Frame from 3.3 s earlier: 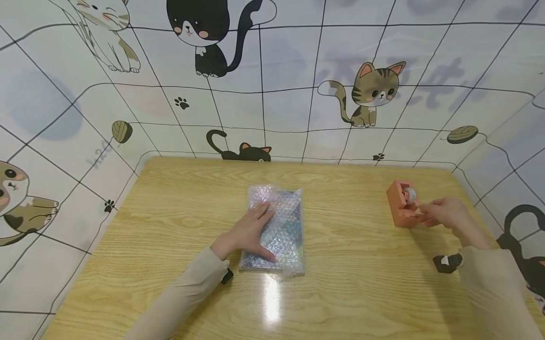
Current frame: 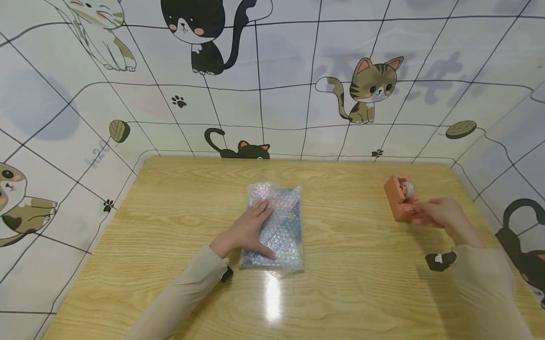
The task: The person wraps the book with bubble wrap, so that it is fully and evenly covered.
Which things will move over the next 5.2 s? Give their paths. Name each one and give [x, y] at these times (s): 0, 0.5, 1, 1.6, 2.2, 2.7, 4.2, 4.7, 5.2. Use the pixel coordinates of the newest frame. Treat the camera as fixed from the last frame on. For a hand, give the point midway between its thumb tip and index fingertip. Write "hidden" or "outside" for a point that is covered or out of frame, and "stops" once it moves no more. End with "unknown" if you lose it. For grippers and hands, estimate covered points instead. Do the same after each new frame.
strip of clear adhesive tape: [412, 203] [413, 205] [416, 211] [416, 214] [417, 215] [414, 217] [414, 216] [408, 224] [378, 215]
right hand: [417, 208] [417, 207] [420, 215] [423, 222] [418, 227] [413, 225] [417, 222] [412, 228] [380, 217]

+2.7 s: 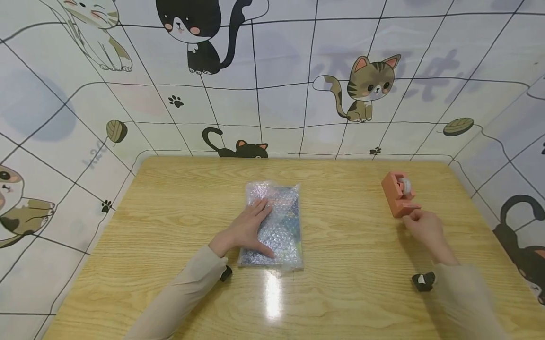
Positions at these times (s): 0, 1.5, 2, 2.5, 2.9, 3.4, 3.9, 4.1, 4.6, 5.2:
strip of clear adhesive tape: [412, 214] [411, 213] [406, 222] [376, 214] [327, 209] [295, 211] [287, 213] stops
right hand: [411, 223] [415, 220] [410, 225] [377, 215] [332, 213] [303, 216] [296, 217] stops

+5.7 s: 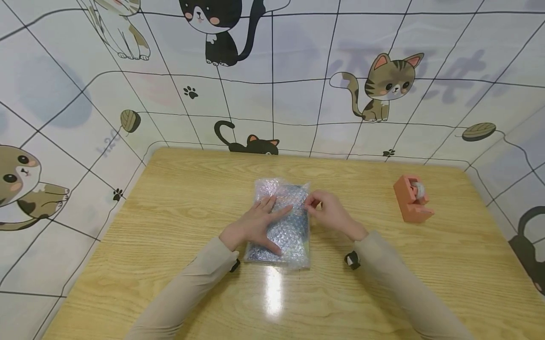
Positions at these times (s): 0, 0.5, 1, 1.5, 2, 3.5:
strip of clear adhesive tape: [302, 206] [310, 203] [294, 217] [292, 219] [288, 220] hidden
right hand: [310, 209] [314, 205] [298, 218] stops

